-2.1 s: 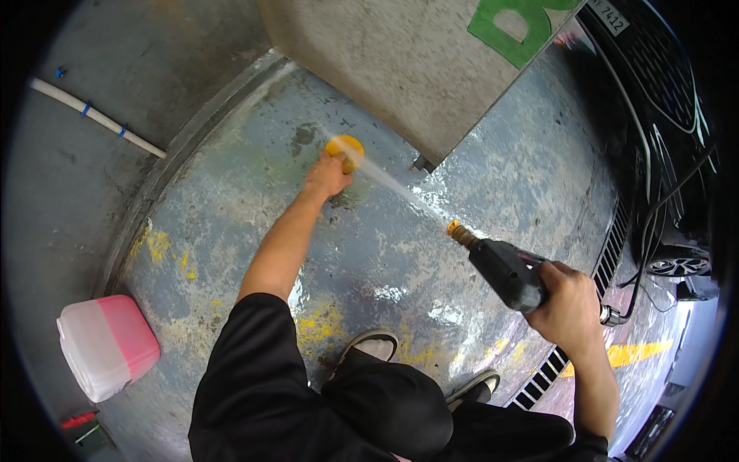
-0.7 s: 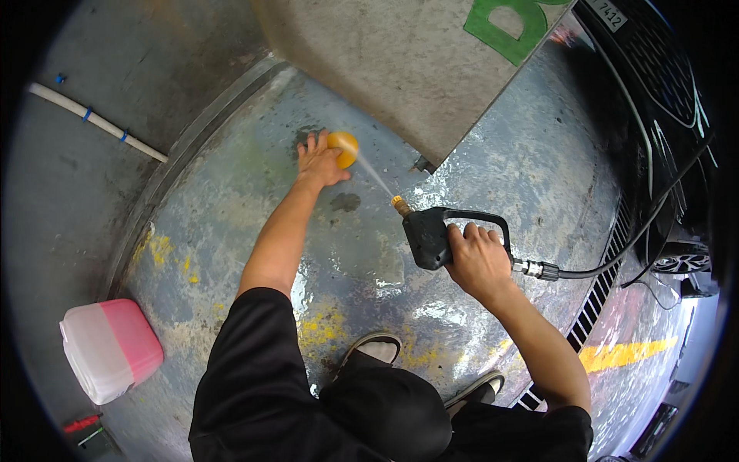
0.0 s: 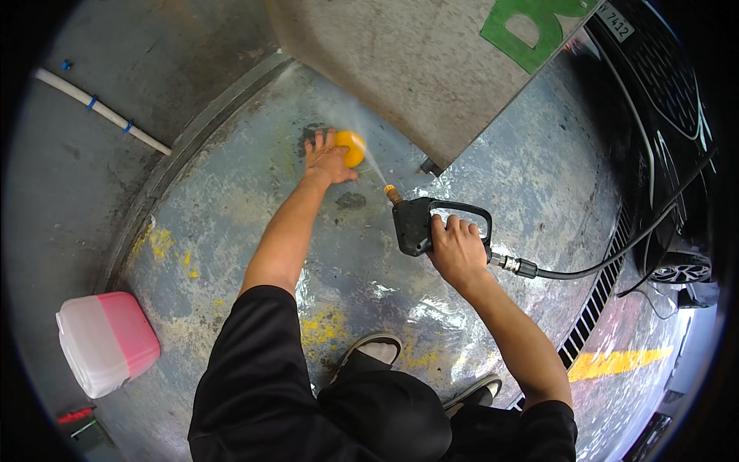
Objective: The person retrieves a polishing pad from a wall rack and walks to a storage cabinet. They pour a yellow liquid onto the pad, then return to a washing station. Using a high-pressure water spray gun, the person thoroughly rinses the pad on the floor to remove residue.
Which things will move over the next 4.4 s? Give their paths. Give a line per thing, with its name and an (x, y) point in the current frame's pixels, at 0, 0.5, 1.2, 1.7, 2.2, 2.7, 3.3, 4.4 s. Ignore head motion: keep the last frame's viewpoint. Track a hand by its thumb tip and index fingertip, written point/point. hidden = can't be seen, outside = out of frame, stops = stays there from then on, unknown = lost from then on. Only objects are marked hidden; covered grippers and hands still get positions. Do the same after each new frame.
black high-pressure spray gun with hose: (424, 225) (422, 225) (421, 222) (419, 214) (419, 218) (416, 214) (414, 212) (418, 201)
right hand: (432, 249)/(440, 218) (431, 245)/(438, 217) (430, 243)/(437, 217) (429, 235)/(436, 212) (429, 239)/(436, 214) (427, 236)/(433, 209) (425, 235)/(431, 208) (437, 219)/(437, 186)

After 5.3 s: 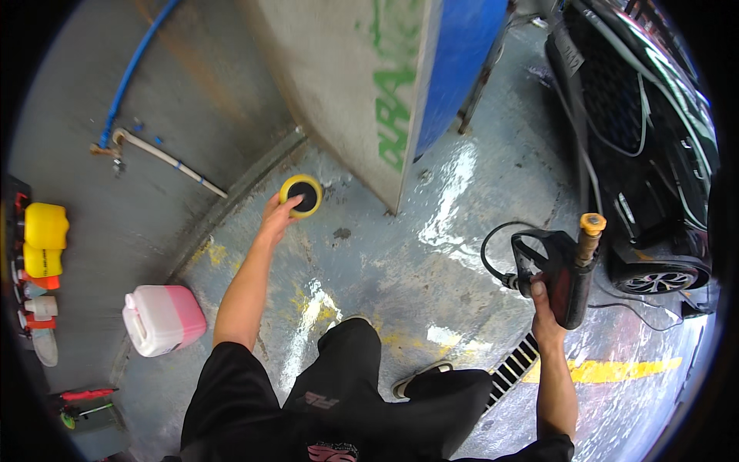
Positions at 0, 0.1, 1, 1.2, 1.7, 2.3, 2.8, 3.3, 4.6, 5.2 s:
yellow foam polishing pad: (301, 196) (279, 199) (189, 172) (184, 159) (193, 148) (194, 154) (201, 158) (206, 160) (352, 206) (349, 201)
black high-pressure spray gun with hose: (566, 277) (627, 273) (577, 268) hidden hidden hidden hidden (700, 296) (413, 264) (396, 249)
left hand: (301, 197)/(298, 191) (281, 197)/(276, 192) (188, 152)/(188, 157) (179, 137)/(185, 146) (173, 129)/(194, 136) (166, 135)/(194, 146) (167, 139)/(200, 147) (208, 144)/(210, 149) (354, 222)/(350, 206) (353, 220)/(350, 205)
right hand: (533, 285)/(544, 263) (595, 284)/(602, 255) (573, 331)/(571, 258) unknown

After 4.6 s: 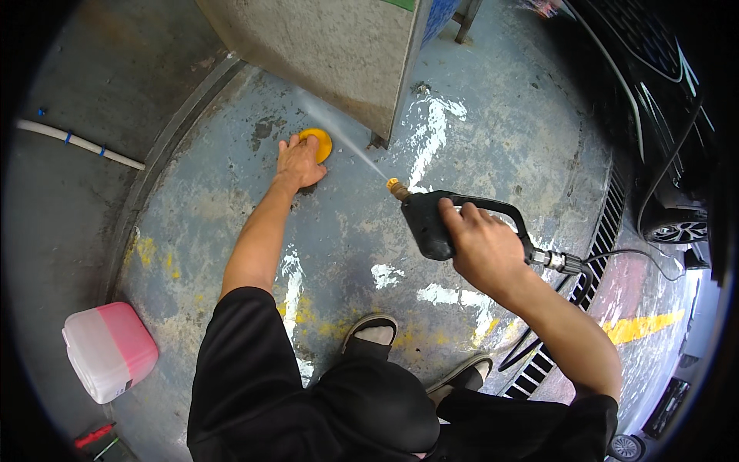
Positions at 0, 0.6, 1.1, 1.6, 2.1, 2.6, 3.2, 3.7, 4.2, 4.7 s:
yellow foam polishing pad: (314, 144) (309, 138) (311, 134) (311, 133) (307, 132) (306, 131) (305, 129) (302, 130) (303, 129) (176, 168)
black high-pressure spray gun with hose: (439, 224) (397, 201) (388, 195) (383, 192) (375, 193) (375, 189) (374, 188) (372, 187) (432, 201) hidden
left hand: (321, 169)/(312, 146) (319, 166)/(312, 145) (322, 164)/(315, 142) (323, 164)/(315, 149) (321, 173)/(314, 165) (323, 175)/(316, 162) (322, 174)/(315, 159) (320, 174)/(312, 159) (316, 171)/(311, 151) (181, 173)/(173, 150)
right hand: (466, 241)/(452, 204) (422, 212)/(407, 183) (410, 205)/(399, 179) (401, 202)/(393, 175) (393, 203)/(384, 176) (393, 200)/(385, 173) (393, 200)/(384, 172) (392, 200)/(382, 172) (453, 222)/(444, 182) unknown

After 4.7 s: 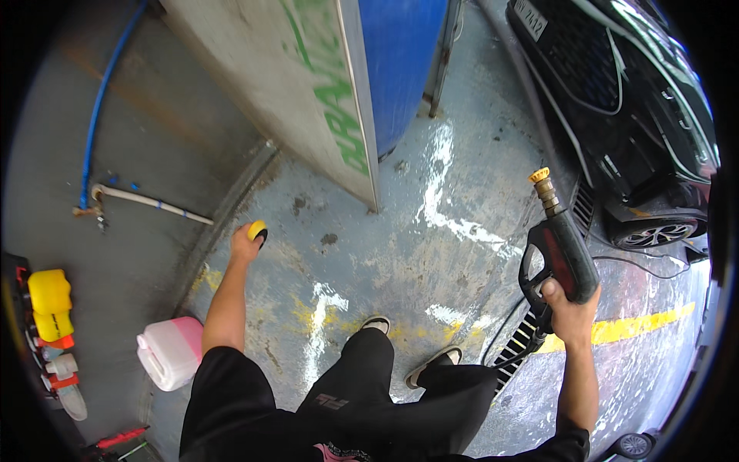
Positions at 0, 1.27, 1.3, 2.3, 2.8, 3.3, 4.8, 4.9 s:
yellow foam polishing pad: (257, 234) (172, 337) (176, 354) (219, 434) (211, 447) (158, 443) hidden (97, 443)
black high-pressure spray gun with hose: (562, 256) outside outside outside outside hidden hidden hidden
left hand: (261, 237)/(254, 224) (176, 328)/(162, 321) (179, 342)/(165, 335) (214, 420)/(200, 417) (208, 445)/(196, 444) (158, 445)/(156, 442) outside outside
right hand: (536, 287)/(554, 251) outside outside unknown

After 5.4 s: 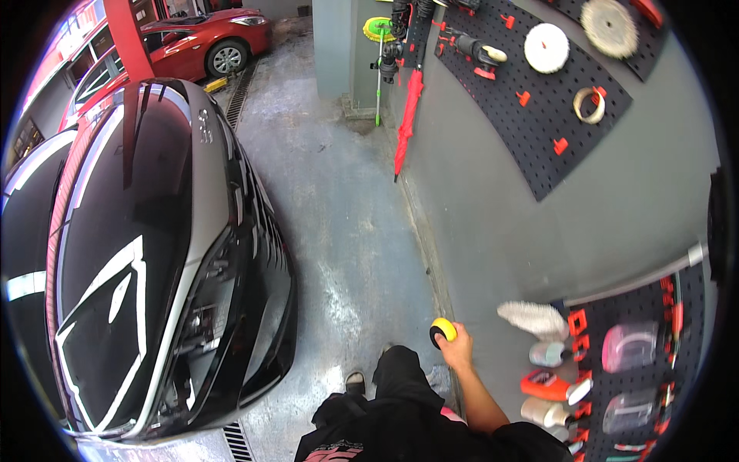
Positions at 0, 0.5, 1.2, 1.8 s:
yellow foam polishing pad: (443, 334) (386, 155) (358, 47) (386, 21)
left hand: (309, 364)/(307, 360) (304, 300)/(308, 306) (347, 37)/(371, 51) (379, 18)/(401, 22)
right hand: (437, 333)/(450, 322) (385, 157)/(391, 149) (360, 48)/(364, 41) outside

